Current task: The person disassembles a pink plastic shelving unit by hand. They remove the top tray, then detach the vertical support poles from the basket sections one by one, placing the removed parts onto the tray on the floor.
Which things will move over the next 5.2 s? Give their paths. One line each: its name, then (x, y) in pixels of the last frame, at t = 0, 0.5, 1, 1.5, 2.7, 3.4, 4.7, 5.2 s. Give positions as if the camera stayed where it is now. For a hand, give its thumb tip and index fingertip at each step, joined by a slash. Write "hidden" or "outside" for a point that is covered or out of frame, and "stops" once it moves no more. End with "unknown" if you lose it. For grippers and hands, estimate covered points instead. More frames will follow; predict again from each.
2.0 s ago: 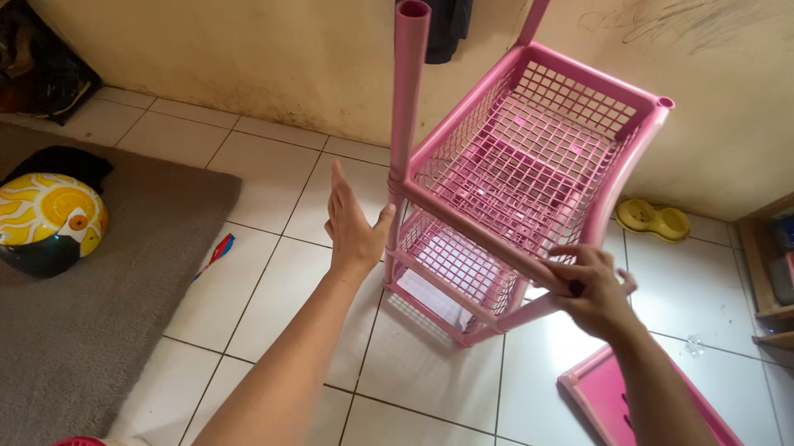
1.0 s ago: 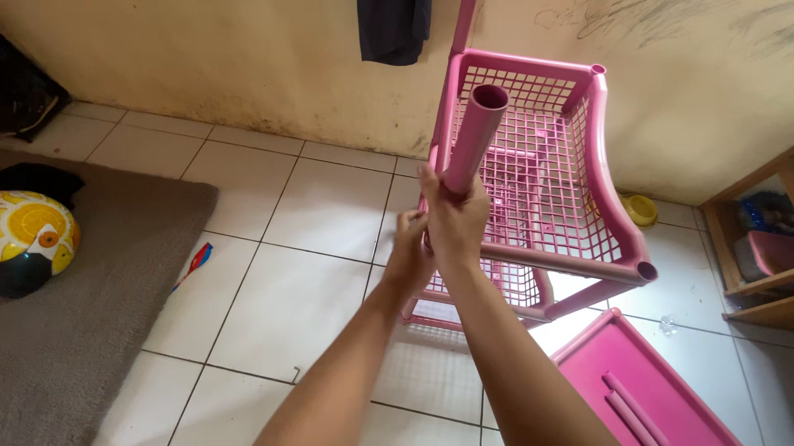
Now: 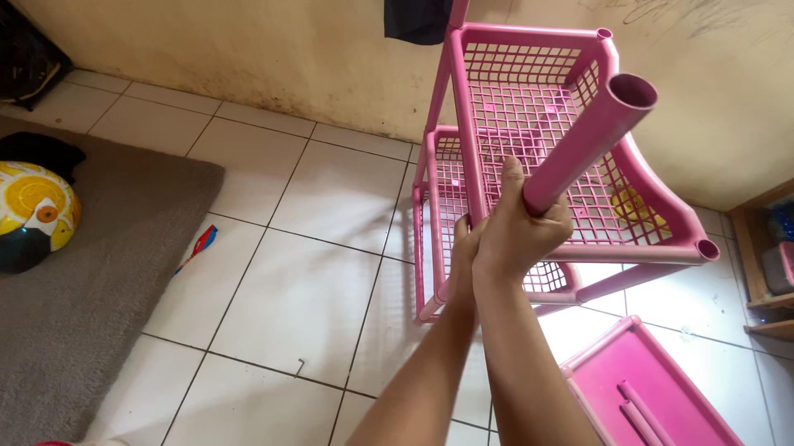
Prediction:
pink plastic basket shelving unit: (540, 173) (526, 167) (527, 164) (525, 164) (525, 157) (541, 157) (487, 209) (487, 209)
pink plastic support pole: (571, 159) (560, 174) (558, 176) (560, 165) (564, 138) (548, 142) outside outside
pink plastic support pole: (459, 12) outside outside outside outside outside hidden hidden
left hand: (507, 235)/(508, 225) (508, 236)/(498, 204) (510, 251)/(507, 230) (517, 247)/(514, 230) (515, 235)/(509, 225) (503, 241)/(498, 232) (677, 304)/(695, 253) (680, 407)/(702, 376)
right hand: (515, 161)/(507, 199) (509, 185)/(498, 214) (491, 189)/(496, 205) (502, 221)/(526, 221) (507, 197)/(526, 205) (471, 185)/(488, 211) outside outside

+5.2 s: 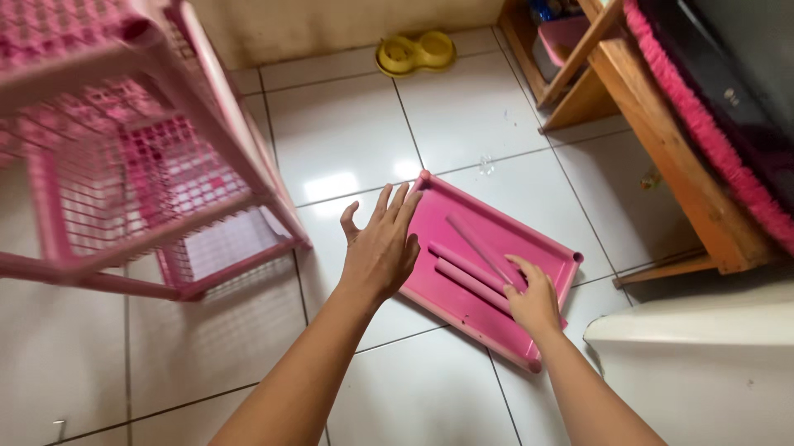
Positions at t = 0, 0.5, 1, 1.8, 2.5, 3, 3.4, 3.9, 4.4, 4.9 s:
pink plastic basket shelving unit: (136, 155) (136, 155) (136, 155) (79, 77) (216, 134) (183, 114) (144, 130) (125, 178) (161, 167) (150, 172)
pink plastic support pole: (494, 263) (502, 305) (462, 311) (462, 311) hidden hidden hidden hidden hidden hidden
left hand: (408, 240)/(415, 195) (448, 277)/(453, 245) (411, 223)/(411, 171) (43, 130)/(77, 158) (156, 271)/(192, 180) (75, 240)/(103, 200) (42, 247)/(35, 182) (84, 292)/(109, 263) (141, 193)/(104, 109) (153, 187)/(129, 116)
right hand: (508, 288)/(509, 256) (513, 321)/(504, 296) (528, 284)/(531, 252) (172, 54)/(178, 19) (178, 136)/(181, 88) (204, 138)/(207, 111) (115, 167)/(135, 149) (148, 44)/(183, 22) outside outside

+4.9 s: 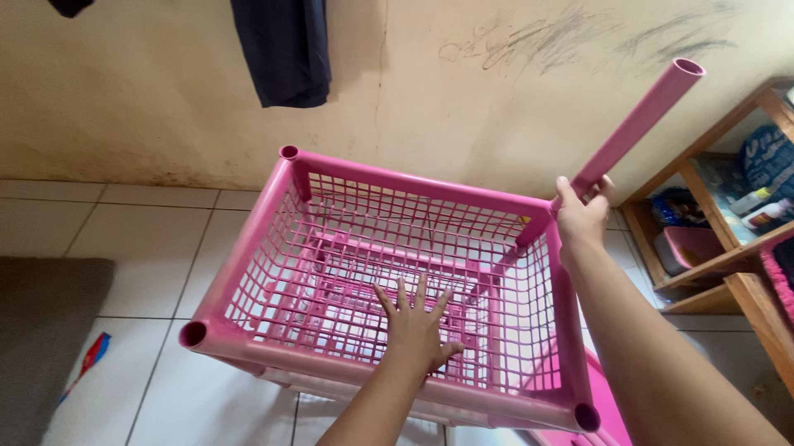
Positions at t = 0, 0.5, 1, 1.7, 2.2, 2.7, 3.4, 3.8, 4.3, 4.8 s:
pink plastic basket shelving unit: (391, 297) (375, 295) (373, 285) (365, 288) (380, 283) (375, 279) (381, 279) (383, 282) (374, 284) (372, 283)
pink plastic support pole: (628, 134) (623, 141) (630, 127) (607, 123) (603, 121) (601, 130) (600, 129) (601, 125) (586, 132) (589, 129)
left hand: (466, 346)/(449, 287) (478, 272)/(466, 261) (509, 203)/(495, 197) (502, 200)/(487, 195) (503, 202)/(488, 198) (499, 203)/(483, 200) (498, 205)/(482, 201) (498, 206)/(481, 201) (492, 204)/(476, 201) (491, 206)/(476, 202)
right hand: (559, 179)/(592, 173) (566, 165)/(569, 176) (559, 151)/(561, 174) (550, 147)/(551, 167) (537, 183)/(554, 184) (540, 161)/(544, 176) (531, 156)/(550, 167) (528, 179)/(549, 189) (515, 168)/(539, 173) (521, 196)/(545, 195)

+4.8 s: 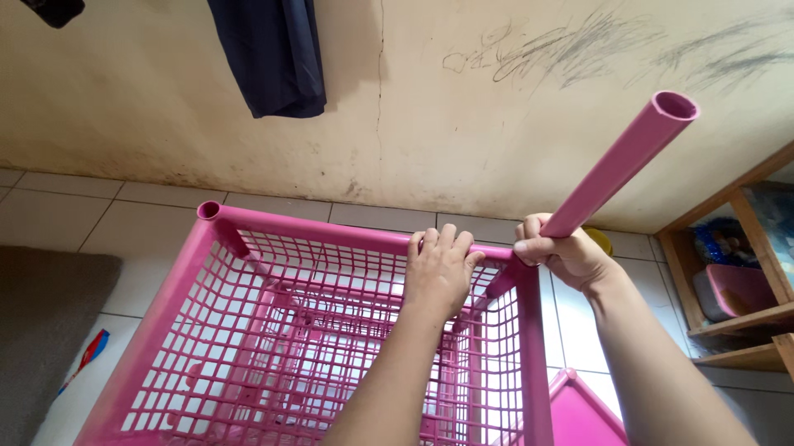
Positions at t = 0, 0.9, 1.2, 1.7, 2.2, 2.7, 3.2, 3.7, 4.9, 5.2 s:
pink plastic basket shelving unit: (335, 341) (328, 341) (319, 347) (332, 366) (352, 373) (443, 385) (458, 392) (466, 382) (381, 330) (382, 331)
pink plastic support pole: (603, 177) (604, 172) (699, 148) (684, 346) outside outside outside outside outside outside
left hand: (484, 254)/(468, 246) (482, 254)/(465, 247) (478, 252)/(462, 243) (533, 368)/(515, 301) outside (602, 412)/(602, 385) (589, 354)/(561, 342) (595, 348)/(563, 331) (236, 413)/(200, 401) (223, 409)/(233, 414)
right hand: (518, 247)/(547, 248) (514, 221)/(539, 241) (595, 159)/(602, 172) (669, 383)/(655, 378) outside outside outside outside (580, 357)/(581, 352) (585, 363)/(590, 353)

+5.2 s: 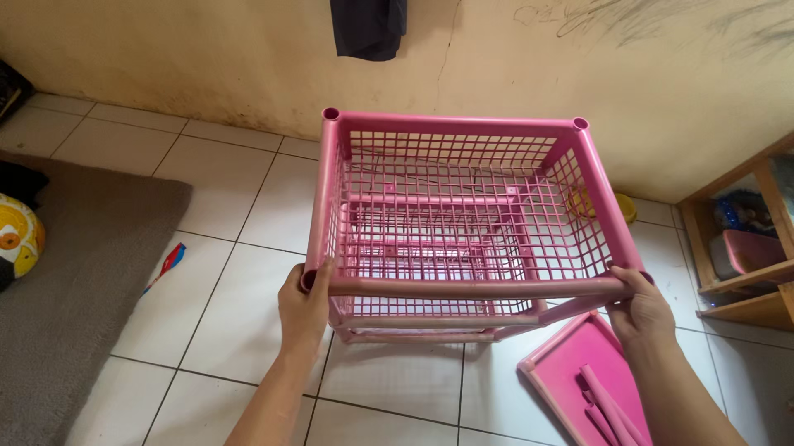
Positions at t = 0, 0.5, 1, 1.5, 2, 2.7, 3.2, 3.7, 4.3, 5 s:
pink plastic basket shelving unit: (453, 223) (469, 206) (475, 213) (473, 209) (462, 221) (469, 227) (461, 224) (441, 220) (440, 218) (466, 223)
left hand: (330, 262)/(331, 274) (357, 260)/(347, 249) (363, 278)/(356, 258) (358, 269)/(341, 230) (335, 255)/(323, 225) (320, 242)/(307, 226) (316, 219)/(286, 208) (523, 282)/(436, 273) (419, 281)/(387, 250) (389, 255)/(389, 245)
right hand: (619, 268)/(623, 262) (617, 236)/(680, 246) (366, 283)/(337, 245) (358, 269)/(334, 230) (630, 293)/(661, 273) (629, 329)/(639, 312) (620, 329)/(632, 317) (565, 332)/(570, 311) (616, 295)/(679, 252) (619, 297)/(608, 290)

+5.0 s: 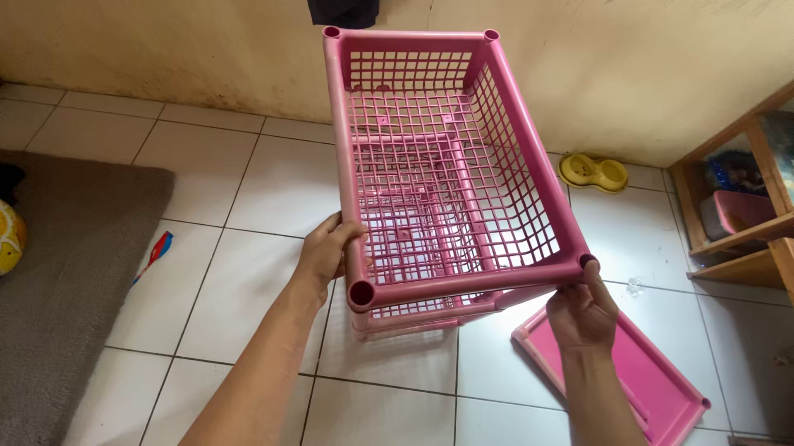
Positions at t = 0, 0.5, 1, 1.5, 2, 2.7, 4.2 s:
pink plastic basket shelving unit: (440, 192) (428, 191) (432, 211) (446, 267) (455, 272) (458, 269) (438, 271)
left hand: (361, 228)/(363, 218) (352, 253)/(344, 224) (337, 291)/(328, 252) (310, 368)/(317, 305) (328, 356)/(316, 336) (366, 260)/(343, 251) (350, 242)/(330, 226)
right hand: (595, 260)/(584, 254) (582, 259)/(571, 248) (541, 187)/(535, 186) (556, 154)/(565, 142) (577, 160)/(582, 152) (579, 175)/(594, 159) (588, 201)/(613, 188)

